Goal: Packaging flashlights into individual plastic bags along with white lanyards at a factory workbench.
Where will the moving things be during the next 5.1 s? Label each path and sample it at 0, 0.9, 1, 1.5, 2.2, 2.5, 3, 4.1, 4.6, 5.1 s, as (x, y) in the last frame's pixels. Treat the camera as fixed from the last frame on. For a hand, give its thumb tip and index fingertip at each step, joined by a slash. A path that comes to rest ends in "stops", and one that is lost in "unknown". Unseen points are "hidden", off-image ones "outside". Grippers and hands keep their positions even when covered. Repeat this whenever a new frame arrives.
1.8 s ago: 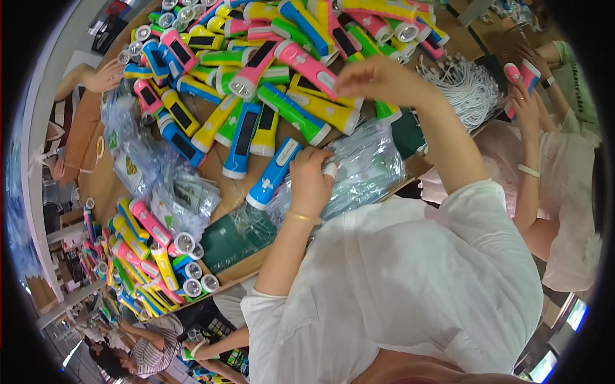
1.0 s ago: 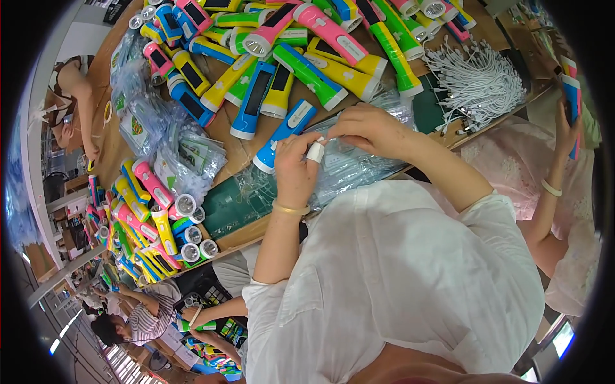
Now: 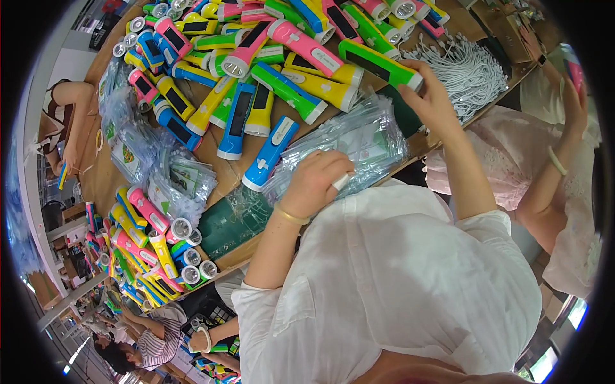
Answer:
green and yellow flashlight: (379, 65) (335, 144) (338, 143) (359, 157) (359, 157) (359, 157) (342, 171) outside hidden hidden
clear plastic bag: (354, 146) (353, 170) (353, 169) (361, 152) (359, 151) (354, 152) (344, 172) outside hidden hidden
clear plastic bag: hidden hidden hidden hidden hidden hidden hidden hidden (358, 150) (337, 164)
white cord: hidden hidden hidden hidden (364, 107) (353, 133) (324, 150) hidden hidden hidden
left hand: (339, 180)/(349, 172) (328, 171)/(332, 164) (323, 171)/(325, 164) (323, 165)/(320, 157) (323, 168)/(318, 161) (316, 169)/(308, 163) (313, 170)/(309, 164) (321, 151)/(316, 138) (321, 153)/(323, 140) (302, 168)/(298, 161)
right hand: (400, 89)/(402, 64) (351, 159)/(338, 131) (354, 157)/(343, 134) (392, 89)/(392, 81) (404, 88)/(411, 102) (376, 126)/(389, 131) (330, 164)/(332, 157) outside (341, 108)/(329, 92) (339, 142)/(336, 137)

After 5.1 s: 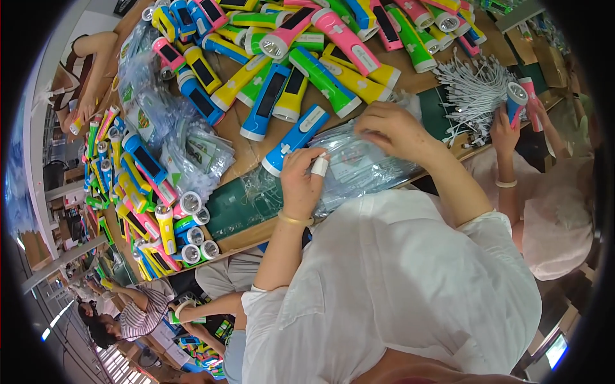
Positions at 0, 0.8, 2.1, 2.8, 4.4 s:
green and blue flashlight: (324, 79) (324, 79) (361, 163) (383, 159) (383, 159)
clear plastic bag: (360, 161) (365, 158) (374, 176) (382, 153) (381, 154)
left hand: (325, 159)/(323, 152) (318, 169)/(321, 163) (340, 182)/(340, 177) (350, 179)/(352, 174) (348, 172)/(346, 164)
right hand: (367, 139)/(364, 134) (380, 117)/(366, 107) (376, 168)/(368, 154) (448, 90)/(455, 60) (537, 98)/(527, 101)

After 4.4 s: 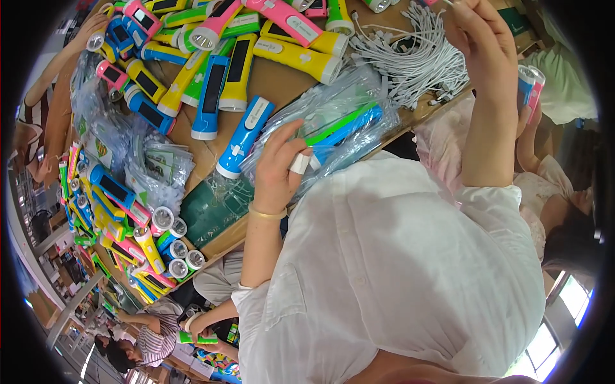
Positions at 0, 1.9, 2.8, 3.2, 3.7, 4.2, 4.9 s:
green and blue flashlight: (344, 131) (330, 139) (275, 42) (285, 11) outside hidden hidden
clear plastic bag: (341, 125) (319, 139) (294, 22) (320, 8) outside hidden hidden
clear plastic bag: hidden hidden (323, 188) (323, 188) (323, 188) (323, 188) (327, 137)
white cord: (446, 3) hidden (327, 17) (378, 21) outside hidden hidden
left hand: (308, 152)/(304, 144) (280, 153)/(278, 148) (282, 120)/(228, 78) (194, 109)/(180, 56) (206, 130)/(169, 60) (304, 135)/(294, 114) (308, 133)/(302, 114)
right hand: (510, 33)/(498, 37) (326, 128)/(326, 119) (328, 96)/(331, 88) (287, 132)/(282, 104) (295, 115)/(273, 66) unknown

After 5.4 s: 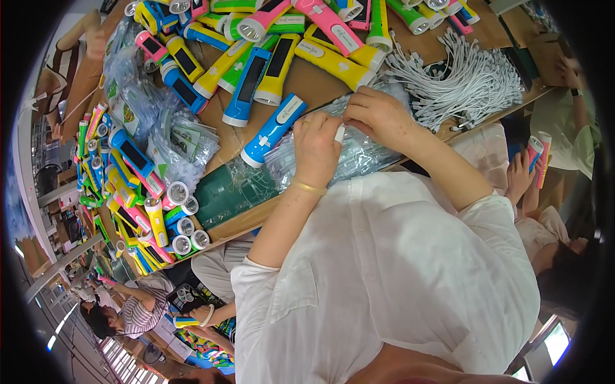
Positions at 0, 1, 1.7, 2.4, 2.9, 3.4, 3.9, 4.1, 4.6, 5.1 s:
blue and pink flashlight: (274, 130) (274, 130) (262, 142) (363, 143) (370, 146) (370, 146) (370, 146) (353, 152) (345, 161) (382, 134)
clear plastic bag: (360, 146) (333, 155) (342, 162) (364, 162) (372, 137) (370, 138) (358, 139) (348, 144) (336, 153) (371, 135)
white cord: hidden hidden hidden hidden (428, 77) (419, 80) (364, 135) (349, 139) hidden hidden
left hand: (332, 138)/(340, 123) (318, 156)/(318, 147) (347, 177)/(355, 171) (338, 166)/(333, 159) (340, 158)/(334, 149) (340, 157)/(332, 149) (338, 157)/(331, 150) (313, 159)/(308, 150) (309, 164)/(307, 157) (313, 143)/(317, 139)
right hand: (351, 125)/(352, 119) (348, 137)/(347, 130) (275, 133)/(261, 127) (386, 147)/(366, 122) (431, 87)/(431, 76) (460, 84)/(464, 98) (388, 145)/(399, 140) (363, 146)/(370, 136) (350, 151)/(352, 141) (415, 116)/(417, 112)

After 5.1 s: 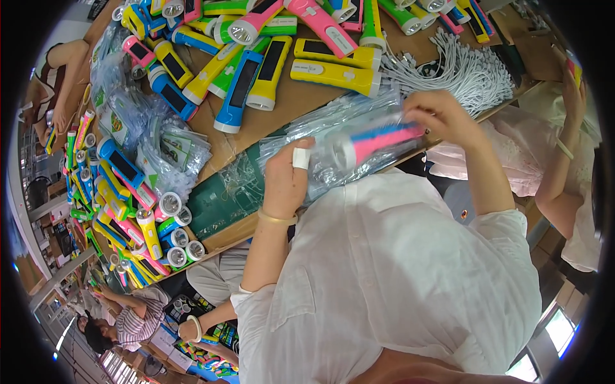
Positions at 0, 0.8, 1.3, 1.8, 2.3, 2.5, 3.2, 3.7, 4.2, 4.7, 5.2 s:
yellow and blue flashlight: (335, 76) (335, 76) (335, 76) (335, 76) (335, 76) (331, 78) (385, 123) (338, 136) (352, 151) (367, 143) (367, 143)
clear plastic bag: hidden (366, 137) (358, 153) (348, 159) (348, 147) (357, 142) (370, 151) (359, 162) (359, 159) (366, 136) (365, 141)
white cord: hidden hidden hidden hidden hidden hidden hidden hidden hidden (435, 60) (387, 106)
left hand: (305, 150)/(309, 147) (338, 134)/(337, 121) (336, 140)/(335, 130) (317, 154)/(312, 149) (305, 170)/(313, 155) (319, 163)/(324, 154) (336, 166)/(342, 161) (336, 169)/(338, 163) (330, 167)/(338, 160) (328, 161)/(328, 154) (328, 160)/(327, 152)
right hand: (408, 119)/(409, 115) (371, 81)/(361, 69) (351, 130)/(351, 123) (339, 151)/(326, 149) (372, 139)/(372, 128) (366, 98)/(362, 69) (413, 126)/(399, 97) (349, 152)/(337, 125) (371, 148)/(361, 135) (443, 59)/(444, 57) (419, 87)/(424, 98)

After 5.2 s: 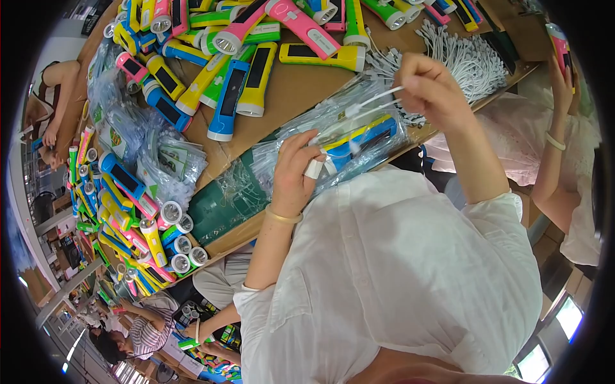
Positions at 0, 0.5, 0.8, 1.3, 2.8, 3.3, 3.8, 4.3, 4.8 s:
yellow and blue flashlight: (359, 140) (359, 140) (343, 152) (335, 167) outside hidden hidden hidden hidden
clear plastic bag: (357, 137) (345, 144) (334, 152) (335, 166) outside hidden hidden hidden hidden
clear plastic bag: hidden hidden hidden hidden (357, 130) (357, 130) (347, 150) (337, 159) (339, 141)
white cord: (373, 101) (343, 123) (324, 141) hidden hidden hidden hidden hidden hidden
left hand: (321, 159)/(319, 151) (307, 161)/(299, 157) (306, 164)/(307, 155) (312, 158)/(310, 152) (313, 150)/(318, 141) (311, 148)/(310, 141) (319, 152)/(318, 144) (308, 159)/(304, 152) (309, 167)/(304, 163)
right hand: (404, 79)/(411, 90) (369, 134)/(384, 131) (344, 139)/(350, 134) (326, 158)/(325, 149) outside outside (343, 141)/(341, 133) (333, 155)/(318, 151) (372, 127)/(368, 118)

